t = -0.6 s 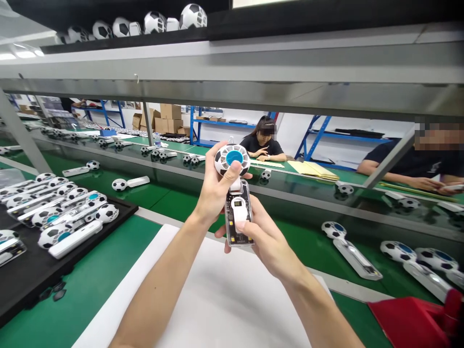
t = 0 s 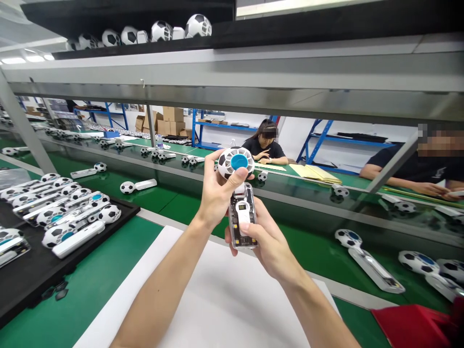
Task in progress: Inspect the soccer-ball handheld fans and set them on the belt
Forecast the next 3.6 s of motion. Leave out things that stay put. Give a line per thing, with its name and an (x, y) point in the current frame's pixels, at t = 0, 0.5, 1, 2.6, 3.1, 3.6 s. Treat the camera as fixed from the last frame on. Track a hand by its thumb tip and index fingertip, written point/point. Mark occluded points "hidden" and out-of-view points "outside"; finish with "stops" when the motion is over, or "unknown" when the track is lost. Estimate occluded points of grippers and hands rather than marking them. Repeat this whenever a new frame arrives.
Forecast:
soccer-ball handheld fan: (240, 198) (253, 200) (240, 198) (256, 233) (291, 218) (307, 211)
left hand: (248, 165)/(231, 153) (282, 191)/(249, 152) (250, 164)/(228, 156) (275, 185)/(266, 177) (238, 176)/(238, 181) (205, 183)/(206, 183)
right hand: (239, 220)/(237, 199) (254, 233)/(231, 207) (240, 223)/(236, 200) (252, 224)/(239, 225) unknown

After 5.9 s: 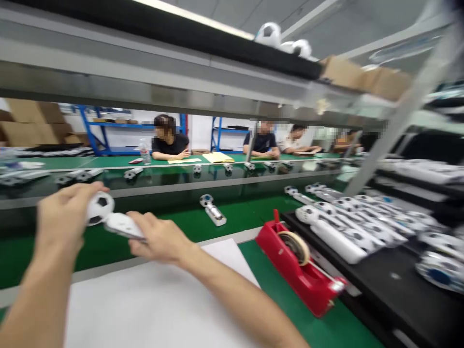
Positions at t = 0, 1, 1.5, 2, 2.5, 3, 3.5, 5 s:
soccer-ball handheld fan: (112, 218) (2, 270) hidden hidden (4, 236) hidden hidden (72, 230)
right hand: (132, 242)/(129, 213) (103, 253)/(94, 229) (94, 271)/(91, 231) (98, 265)/(94, 233) (133, 224)/(136, 194) (180, 192)/(174, 182) (133, 221)/(121, 217) (127, 243)/(128, 227)

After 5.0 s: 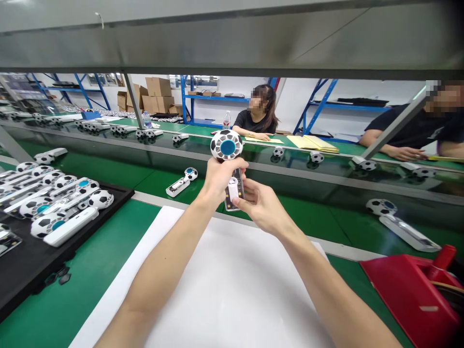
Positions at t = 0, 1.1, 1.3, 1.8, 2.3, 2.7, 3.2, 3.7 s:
soccer-ball handheld fan: (231, 170) (265, 195) (272, 188) (306, 201) stops
soccer-ball handheld fan: (181, 182) (204, 172) (215, 170) (236, 164) (237, 170) (222, 186) stops
left hand: (248, 163)/(241, 168) (215, 174)/(209, 169) (231, 162)/(223, 164) (259, 157)/(252, 157) (240, 144)/(239, 130) (198, 114)/(221, 132) (199, 114)/(221, 133) (199, 116)/(213, 133)
right hand: (229, 198)/(228, 186) (269, 198)/(271, 197) (257, 189)/(258, 183) (243, 189)/(243, 169) (243, 191)/(238, 177) (228, 210)/(218, 190) (226, 214)/(216, 187) (227, 207)/(221, 182)

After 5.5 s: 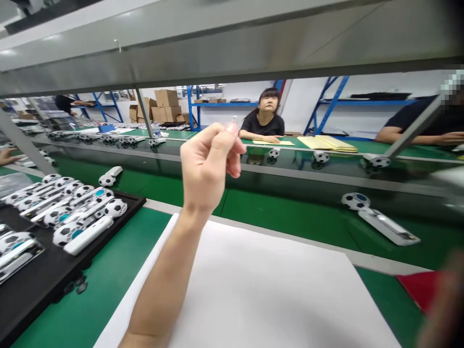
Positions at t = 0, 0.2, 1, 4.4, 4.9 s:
soccer-ball handheld fan: hidden (317, 207) (275, 195) hidden (402, 224)
soccer-ball handheld fan: (110, 176) (110, 176) (110, 176) (230, 173) (277, 175)
left hand: (239, 117)/(246, 155) (246, 119)/(251, 158) (244, 129)/(253, 159) (214, 143)/(216, 163) (246, 113)/(257, 121)

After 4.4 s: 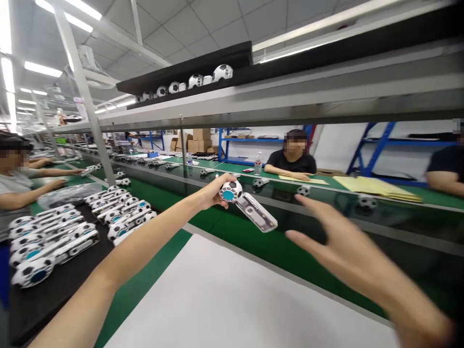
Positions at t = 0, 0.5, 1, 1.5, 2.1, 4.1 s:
soccer-ball handheld fan: (246, 204) (279, 208) (255, 218) (254, 218) (250, 217) (249, 193)
left hand: (235, 178)/(236, 194) (256, 164)/(267, 167) (254, 172)/(260, 171) (255, 172)/(259, 174) (253, 171)/(257, 174) (263, 185)/(253, 180)
right hand: (291, 233)/(296, 202) (290, 224)/(273, 210) (258, 243)/(254, 225) (254, 245)/(252, 225) (252, 241)/(247, 222) (278, 222)/(270, 208)

